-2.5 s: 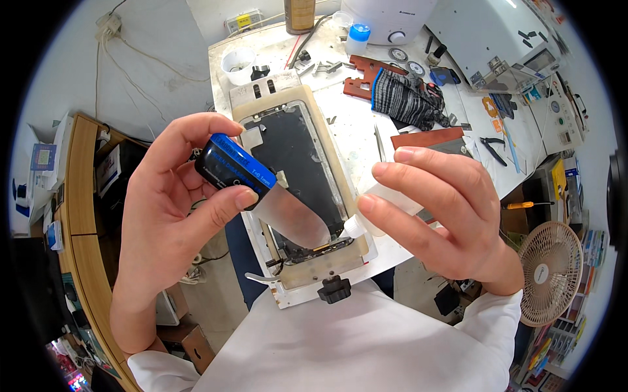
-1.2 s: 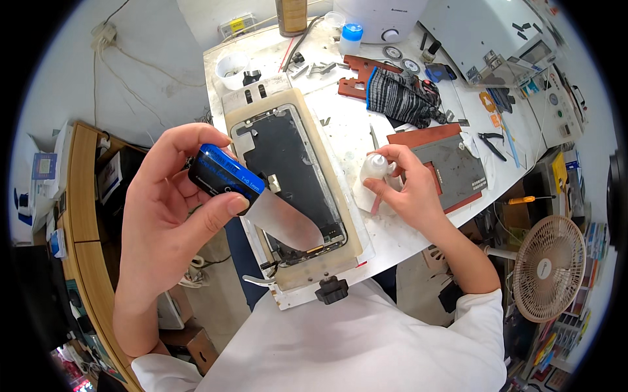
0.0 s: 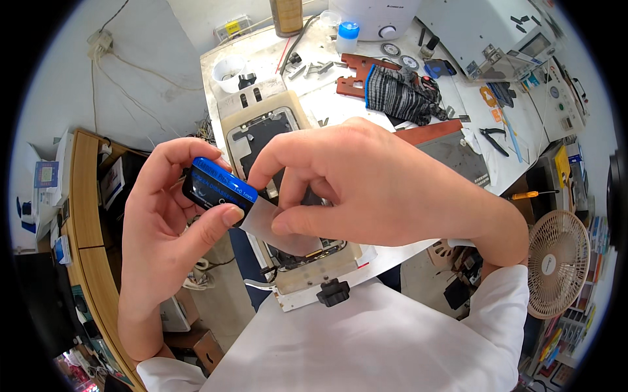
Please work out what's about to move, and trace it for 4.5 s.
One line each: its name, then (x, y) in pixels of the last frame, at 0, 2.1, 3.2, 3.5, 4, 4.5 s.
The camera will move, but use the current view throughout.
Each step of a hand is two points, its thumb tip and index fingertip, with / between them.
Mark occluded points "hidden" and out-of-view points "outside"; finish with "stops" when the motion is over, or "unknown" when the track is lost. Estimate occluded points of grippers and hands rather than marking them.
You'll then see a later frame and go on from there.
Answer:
metal pry blade with black and blue handle: (250, 208) (475, 171) (390, 172) (390, 173) (397, 168) (383, 175)
left hand: (237, 211)/(212, 149) (291, 266)/(292, 252) (296, 255)/(289, 250) (293, 256)/(285, 251) (290, 257)/(288, 252) (293, 256)/(290, 248)
right hand: (291, 216)/(276, 192) (424, 215)/(430, 183) (370, 222)/(360, 193) (369, 223)/(358, 194) (370, 220)/(368, 198) (366, 224)/(359, 203)

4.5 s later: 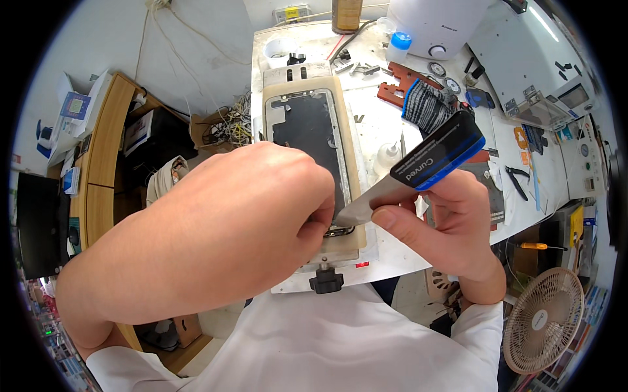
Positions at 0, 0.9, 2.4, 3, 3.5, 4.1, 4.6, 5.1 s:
metal pry blade with black and blue handle: (406, 172) (400, 178) (371, 154) (365, 154) (339, 161) (306, 156) (291, 157) (287, 160)
right hand: (378, 217)/(377, 193) (373, 221)/(370, 200) (358, 200)/(346, 164) (359, 202)/(344, 169) (350, 206)/(326, 173) (336, 200)/(332, 180) (332, 185)/(322, 160) (403, 155)/(424, 107)

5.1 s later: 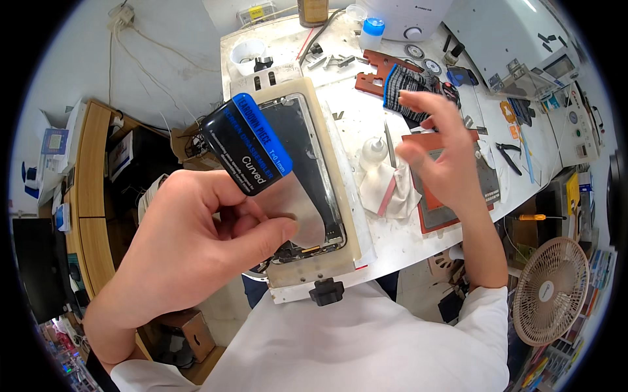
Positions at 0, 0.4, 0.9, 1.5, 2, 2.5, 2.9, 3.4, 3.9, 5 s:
metal pry blade with black and blue handle: (267, 176) (266, 178) (269, 175) (280, 172) (281, 172) (281, 171) (283, 169) (284, 168) (287, 167) (310, 152)
small clear dropper bottle with white cap: (374, 152) (375, 155) (392, 206) (386, 215) (386, 216) (388, 215) (426, 169) (365, 150) hidden hidden
left hand: (275, 233)/(275, 225) (280, 232)/(278, 222) (280, 232)/(281, 221) (286, 230)/(289, 218) (288, 229)/(293, 216) (284, 229)/(289, 217) (287, 227)/(290, 215) (289, 225)/(290, 214) (293, 223)/(294, 212) (282, 249)/(283, 240)
right hand: (390, 150)/(406, 96) (374, 174)/(378, 139) (404, 196)/(389, 175) (391, 209)/(369, 207) (387, 212)/(368, 213) (398, 210)/(376, 203) (419, 181)/(423, 140) (365, 165)/(369, 137) (367, 175)/(349, 130) (328, 194)/(328, 162)

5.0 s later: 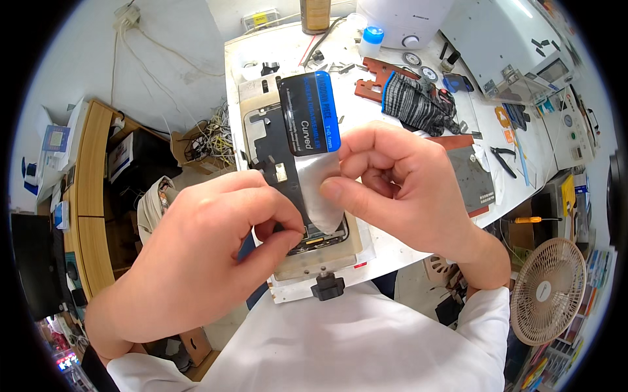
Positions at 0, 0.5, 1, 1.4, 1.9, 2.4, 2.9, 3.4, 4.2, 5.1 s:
metal pry blade with black and blue handle: (315, 151) (309, 155) (308, 156) (315, 158) (314, 158) (307, 160) (297, 162) (290, 162) (290, 161) (306, 158)
left hand: (287, 242)/(289, 234) (289, 257)/(295, 240) (280, 224)/(272, 205) (294, 191)/(280, 186) (299, 190)/(278, 197) (295, 192)/(275, 200) (281, 193)/(264, 200) (282, 265)/(272, 238) (272, 262)/(269, 244) (278, 261)/(289, 244)
right hand: (331, 191)/(332, 160) (325, 194)/(325, 169) (328, 196)/(320, 147) (331, 193)/(324, 135) (331, 195)/(326, 138) (321, 199)/(318, 133) (314, 201)/(310, 139) (308, 202)/(306, 141) (308, 202)/(307, 140) (328, 189)/(318, 132)

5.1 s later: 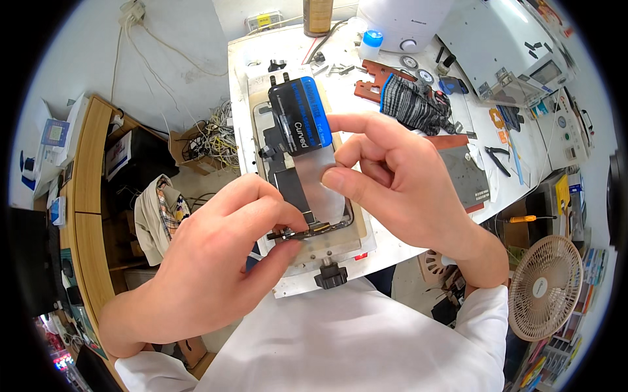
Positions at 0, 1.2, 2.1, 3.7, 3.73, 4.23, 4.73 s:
metal pry blade with black and blue handle: (311, 149) (428, 173) (381, 275) (441, 249) (440, 249) (422, 238) (407, 248)
left hand: (282, 249)/(294, 231) (296, 266)/(307, 225) (290, 257)/(299, 236) (308, 271)/(319, 253) (308, 269)/(319, 253) (305, 264)/(320, 255) (318, 277)/(319, 255)
right hand: (332, 178)/(323, 124) (420, 185)/(417, 151) (351, 249)/(334, 229) (379, 256)/(386, 232) (378, 256)/(384, 232) (369, 249)/(366, 226) (354, 259)/(349, 234)

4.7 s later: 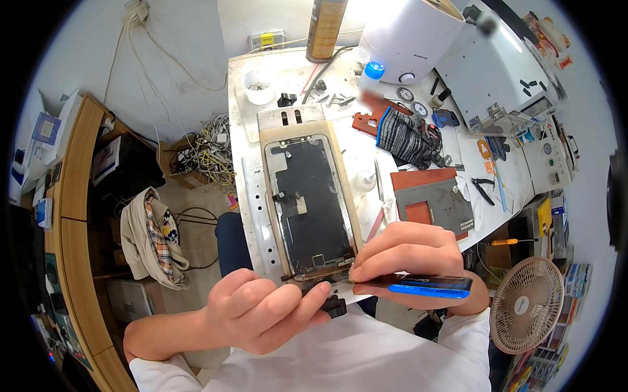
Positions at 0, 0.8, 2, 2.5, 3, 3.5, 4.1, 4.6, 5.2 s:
metal pry blade with black and blue handle: (404, 284) (384, 296) hidden (412, 207) stops
metal tweezers: (379, 179) (379, 179) (385, 180) (480, 204) (402, 301) (396, 300) (386, 309) (372, 312) (419, 294)
left hand: (320, 308)/(323, 289) (320, 312)/(316, 291) (311, 305)/(302, 274) (312, 301)/(316, 288) (311, 305)/(317, 293) (312, 307)/(318, 295) (313, 307)/(319, 293) (314, 308)/(319, 296) (327, 305)/(328, 281)
right hand: (357, 294)/(356, 274) (348, 302)/(334, 278) (378, 188)/(384, 169) (466, 194)/(462, 174) (374, 308)/(375, 292) (366, 305)/(367, 288) (356, 310)/(356, 294) (345, 316)/(343, 299) (388, 296)/(390, 284)

